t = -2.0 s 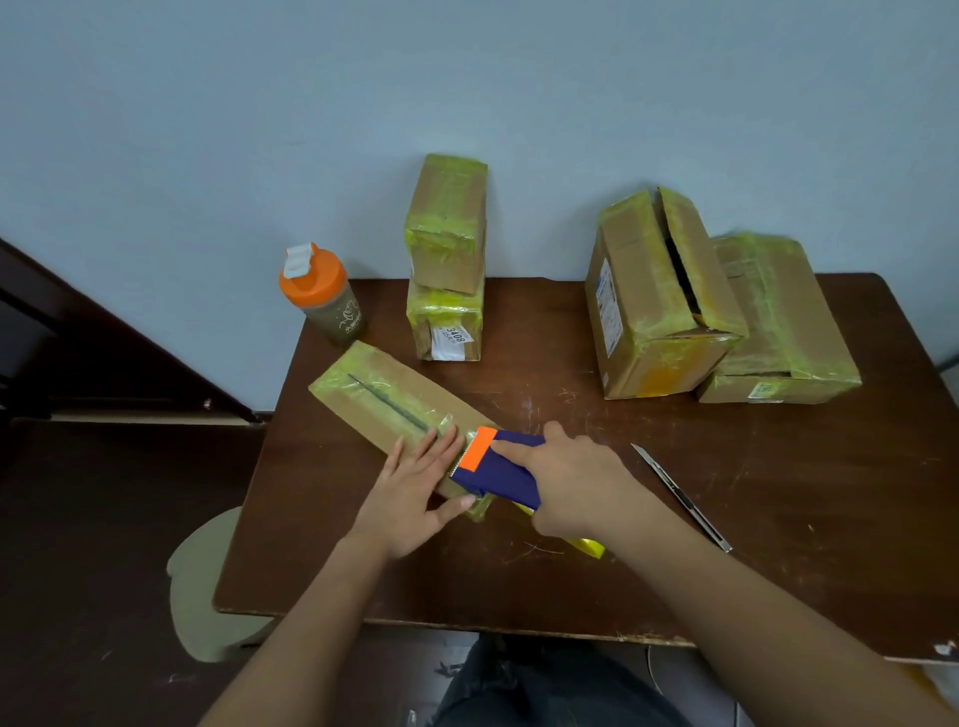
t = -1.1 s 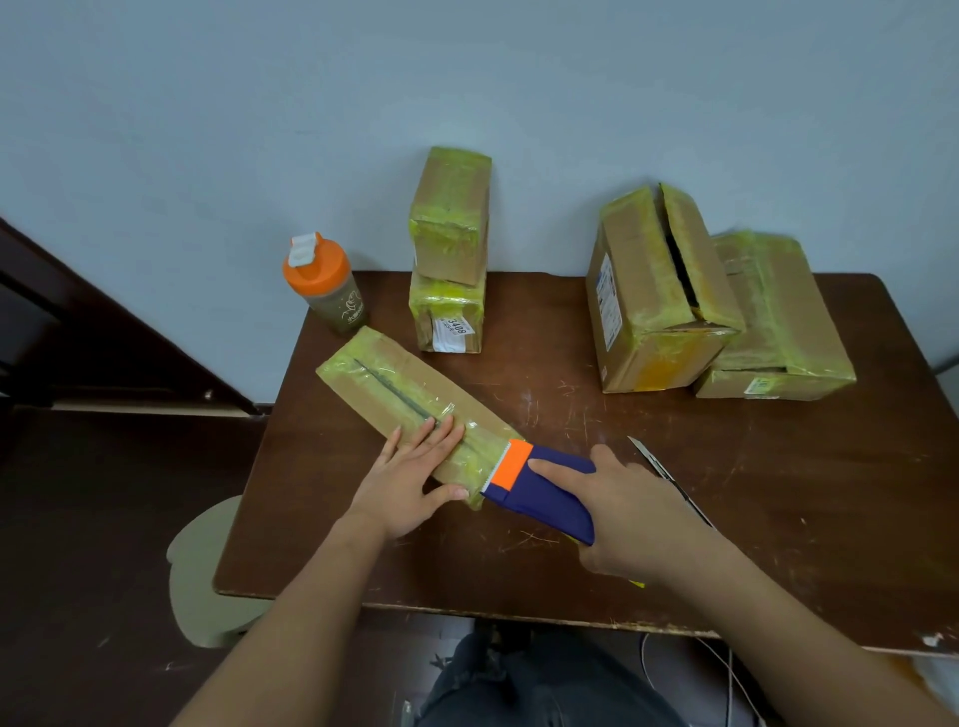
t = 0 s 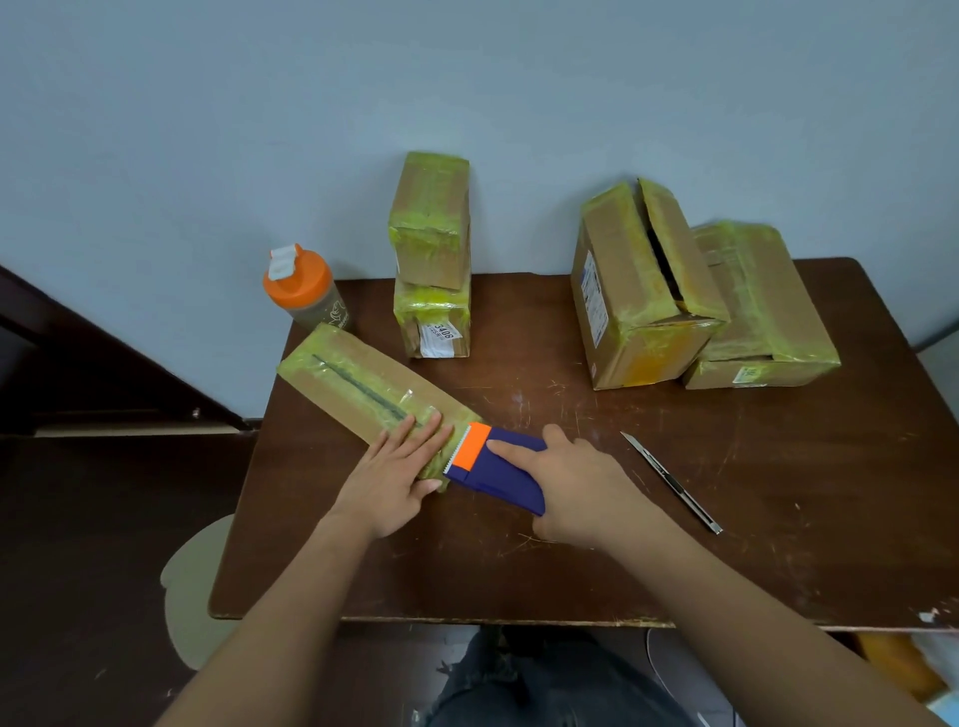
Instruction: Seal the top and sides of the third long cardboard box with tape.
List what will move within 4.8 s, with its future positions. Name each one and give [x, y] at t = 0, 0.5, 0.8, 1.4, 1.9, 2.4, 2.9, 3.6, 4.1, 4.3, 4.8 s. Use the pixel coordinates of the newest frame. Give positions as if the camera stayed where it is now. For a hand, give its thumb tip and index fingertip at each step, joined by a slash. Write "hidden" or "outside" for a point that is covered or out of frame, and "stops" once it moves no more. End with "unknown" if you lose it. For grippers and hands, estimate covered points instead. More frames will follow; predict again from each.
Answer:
long narrow cardboard box: [379, 400] [385, 399] [383, 399] [385, 393] [380, 392] [373, 397] [373, 460] [382, 459] [381, 461] [381, 461] [390, 465]
blue and orange tape dispenser with yellow tape roll: [509, 472] [538, 484] [534, 484] [513, 498] [500, 489] [553, 510] [578, 504] [595, 497] stops
left hand: [438, 477]/[449, 417] [436, 472]/[449, 414] [433, 471]/[459, 420] [436, 471]/[464, 424] [434, 471]/[462, 422] [437, 471]/[460, 420] [501, 497]/[481, 431] [361, 449]/[336, 415] [360, 450]/[335, 415] [356, 446]/[330, 410] [290, 405]/[288, 454]
right hand: [525, 514]/[488, 428] [553, 533]/[517, 439] [546, 529]/[513, 437] [501, 479]/[510, 463] [498, 469]/[498, 450] [549, 493]/[553, 483] [578, 559]/[556, 452] [507, 442]/[499, 453] [504, 444]/[500, 449] [498, 445]/[515, 443] [470, 415]/[502, 405]

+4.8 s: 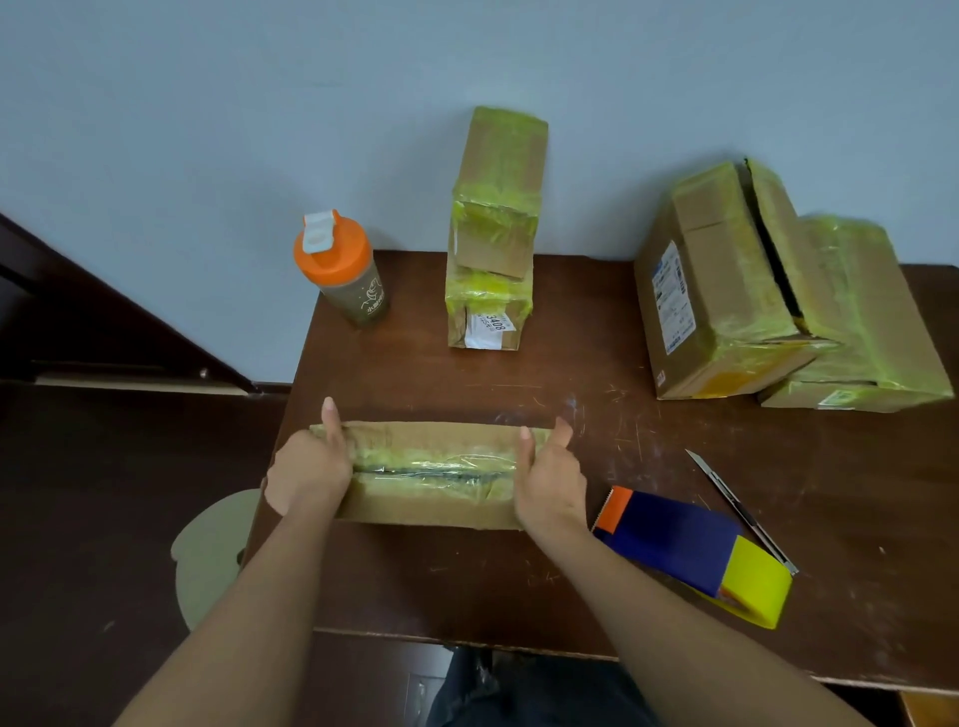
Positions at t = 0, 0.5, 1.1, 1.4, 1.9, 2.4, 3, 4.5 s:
long narrow cardboard box: [435, 475] [434, 474] [439, 472] [443, 474] [478, 456] [482, 447] [493, 477] [533, 485]
blue and orange tape dispenser with yellow tape roll: [692, 552] [692, 552] [692, 552] [692, 552] [692, 552] [692, 552] [686, 559] [676, 641]
left hand: [325, 401]/[318, 451] [312, 405]/[317, 445] [425, 447]/[314, 411] [366, 429]/[335, 388] [424, 408]/[362, 378] [465, 426]/[401, 414] [505, 510]/[432, 451] [505, 524]/[525, 512]
right hand: [530, 427]/[561, 415] [546, 427]/[546, 432] [462, 452]/[511, 412] [531, 443]/[526, 421] [520, 460]/[565, 441] [574, 461]/[588, 456] [673, 581]/[639, 497] [658, 585]/[583, 505]

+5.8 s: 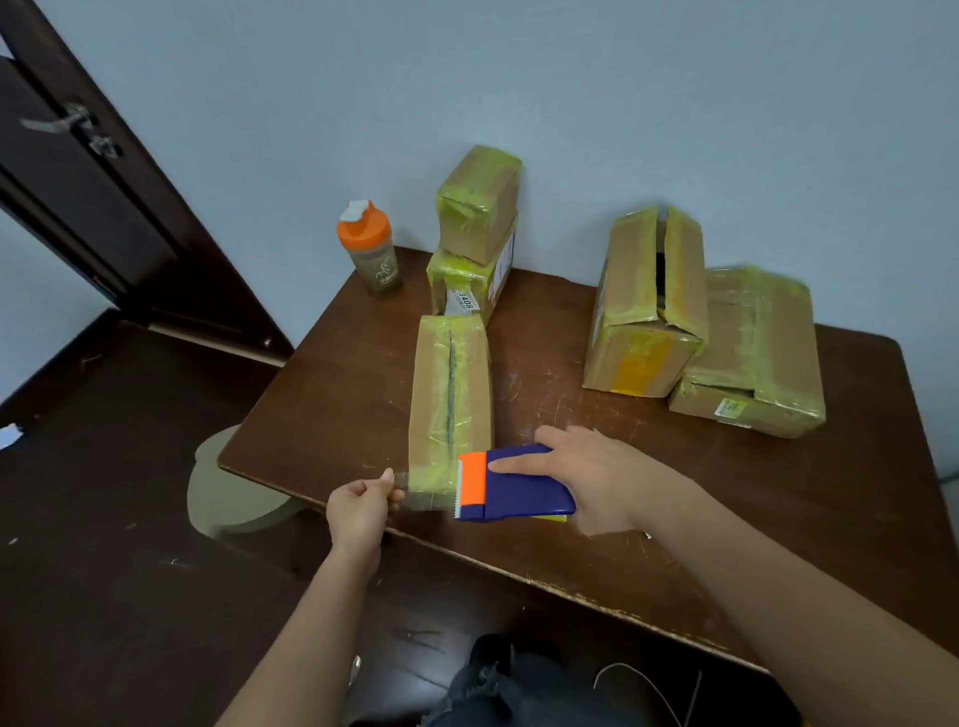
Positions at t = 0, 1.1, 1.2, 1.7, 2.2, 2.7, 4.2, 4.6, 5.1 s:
blue and orange tape dispenser with yellow tape roll: [521, 486] [505, 484] [500, 484] [495, 481] [486, 476] [470, 478] [538, 497] [558, 502] [536, 506]
left hand: [389, 473]/[400, 488] [394, 475]/[402, 491] [395, 476]/[402, 493] [402, 471]/[403, 482] [416, 459]/[410, 452] [390, 443]/[381, 439] [397, 447]/[387, 446] stops
right hand: [557, 511]/[488, 450] [551, 513]/[483, 451] [549, 514]/[483, 451] [542, 516]/[480, 449] [535, 511]/[474, 447] [504, 527]/[457, 450] [566, 556]/[516, 461] [581, 553]/[534, 463] [539, 502]/[507, 479]

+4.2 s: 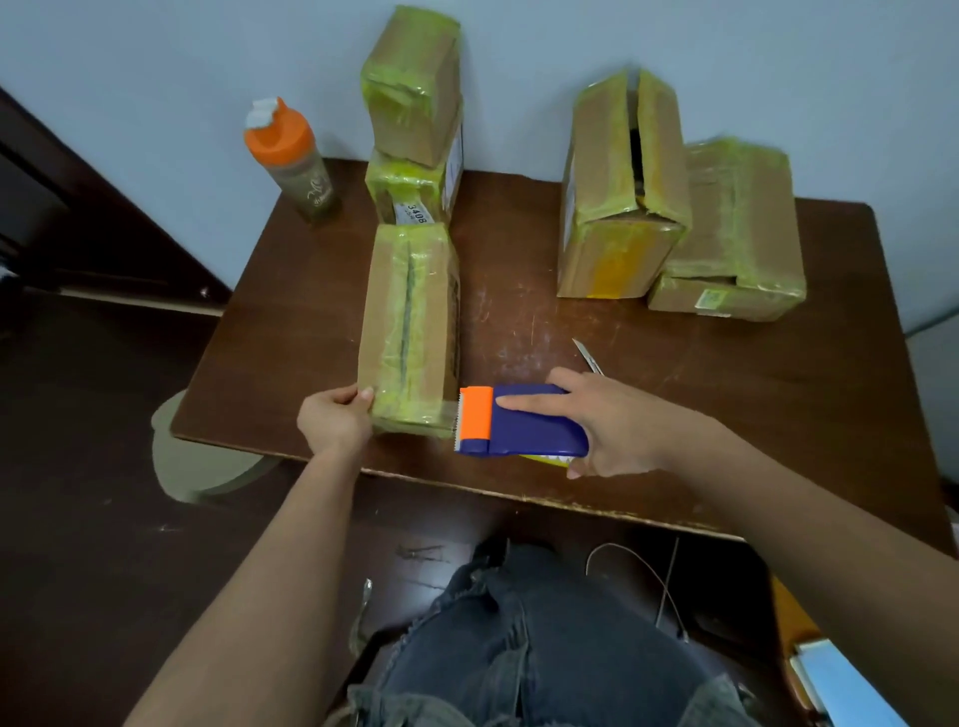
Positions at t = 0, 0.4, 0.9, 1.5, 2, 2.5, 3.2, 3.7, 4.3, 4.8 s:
long narrow cardboard box: [409, 330] [406, 328] [407, 334] [410, 337] [411, 352] [416, 358] [418, 358] [407, 354] [403, 342] [399, 337]
blue and orange tape dispenser with yellow tape roll: [527, 423] [550, 424] [527, 431] [560, 432] [544, 388] [572, 388] stops
left hand: [367, 389]/[355, 389] [362, 388]/[349, 391] [369, 386]/[353, 390] [371, 388]/[360, 391] [381, 414]/[382, 427] [389, 416]/[384, 430] [392, 416]/[383, 431] [393, 412]/[384, 434] [418, 443]/[408, 422] [419, 444]/[412, 420]
right hand: [561, 474]/[499, 387] [575, 469]/[518, 386] [527, 425]/[490, 406] [533, 411]/[538, 406] [539, 403]/[531, 355] [490, 404]/[486, 401] [485, 431]/[481, 449] [481, 421]/[490, 412] [447, 429]/[435, 406] [446, 434]/[440, 415]

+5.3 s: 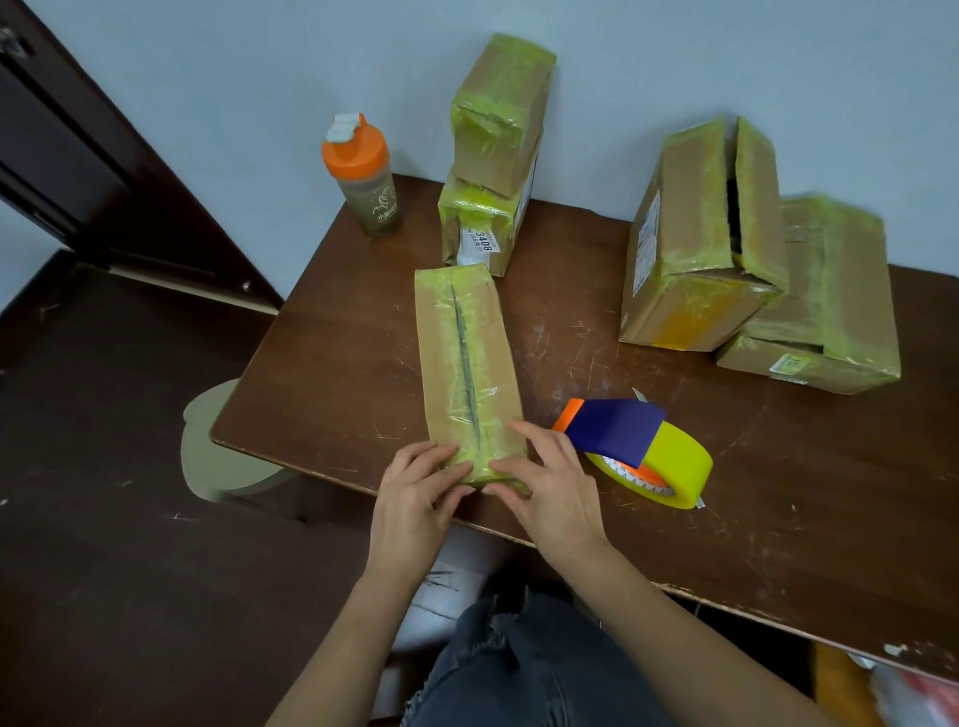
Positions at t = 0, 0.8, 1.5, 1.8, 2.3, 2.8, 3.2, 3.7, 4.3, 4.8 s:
long narrow cardboard box: [469, 375] [466, 370] [456, 353] [456, 355] [460, 358] [458, 354] [459, 352] [460, 354] [471, 381] [438, 390]
left hand: [467, 491]/[466, 463] [466, 484]/[468, 466] [449, 467]/[461, 447] [445, 472]/[464, 448] [441, 473]/[463, 442] [451, 471]/[457, 444] [456, 463]/[460, 443] [455, 465]/[458, 448] [454, 449]/[419, 440] [387, 421]/[319, 405]
right hand: [487, 493]/[491, 472] [488, 482]/[494, 470] [516, 459]/[498, 448] [522, 462]/[497, 445] [542, 454]/[498, 441] [510, 464]/[498, 433] [514, 460]/[500, 424] [517, 465]/[496, 432] [518, 459]/[481, 442] [524, 386]/[541, 338]

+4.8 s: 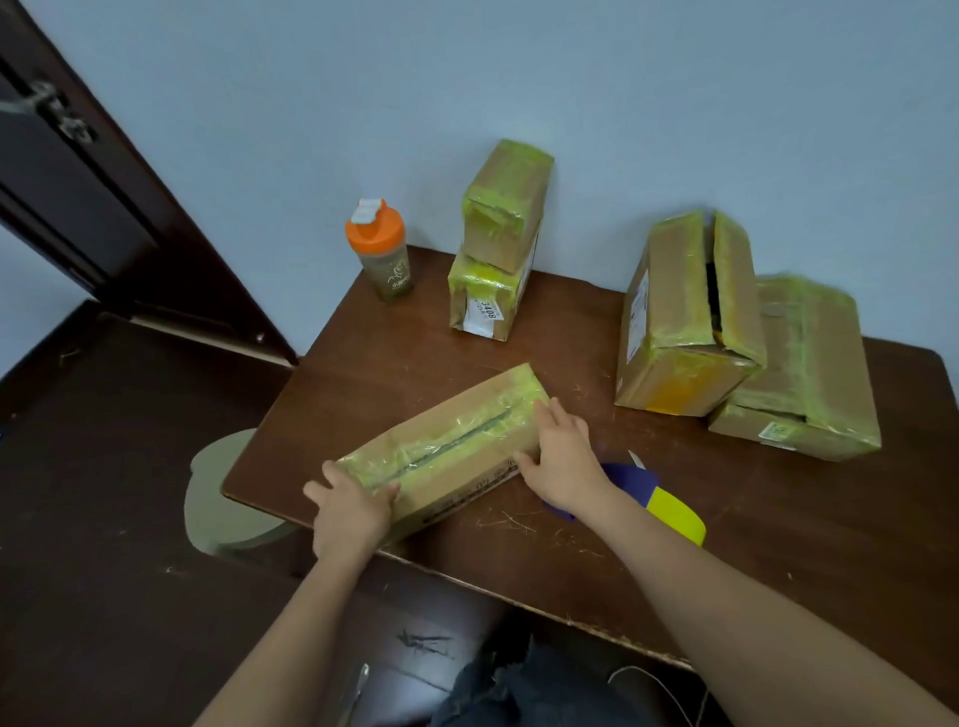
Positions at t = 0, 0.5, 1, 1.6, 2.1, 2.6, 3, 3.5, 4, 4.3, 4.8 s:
long narrow cardboard box: [444, 451] [442, 438] [500, 416] [499, 408] [499, 416] [497, 420] [505, 420] stops
blue and orange tape dispenser with yellow tape roll: [647, 498] [647, 498] [647, 498] [632, 518] [632, 529] [632, 542] [611, 530] [582, 533] [598, 517] [613, 509] [633, 518]
left hand: [394, 479]/[331, 461] [431, 457]/[376, 431] [502, 470]/[482, 435] [493, 502]/[503, 455] [441, 508]/[492, 444] [443, 502]/[467, 472] [484, 470]/[501, 488] [468, 481]/[487, 483] [511, 499]/[536, 493] [512, 503]/[528, 481] [508, 468]/[504, 467]
right hand: [524, 448]/[540, 402] [558, 468]/[524, 441] [554, 507]/[541, 491] [619, 581]/[600, 486] [643, 551]/[600, 487] [632, 534]/[589, 471] [627, 518]/[555, 445] [589, 532]/[527, 444] [601, 516]/[538, 435] [615, 507]/[554, 430] [642, 531]/[594, 455]

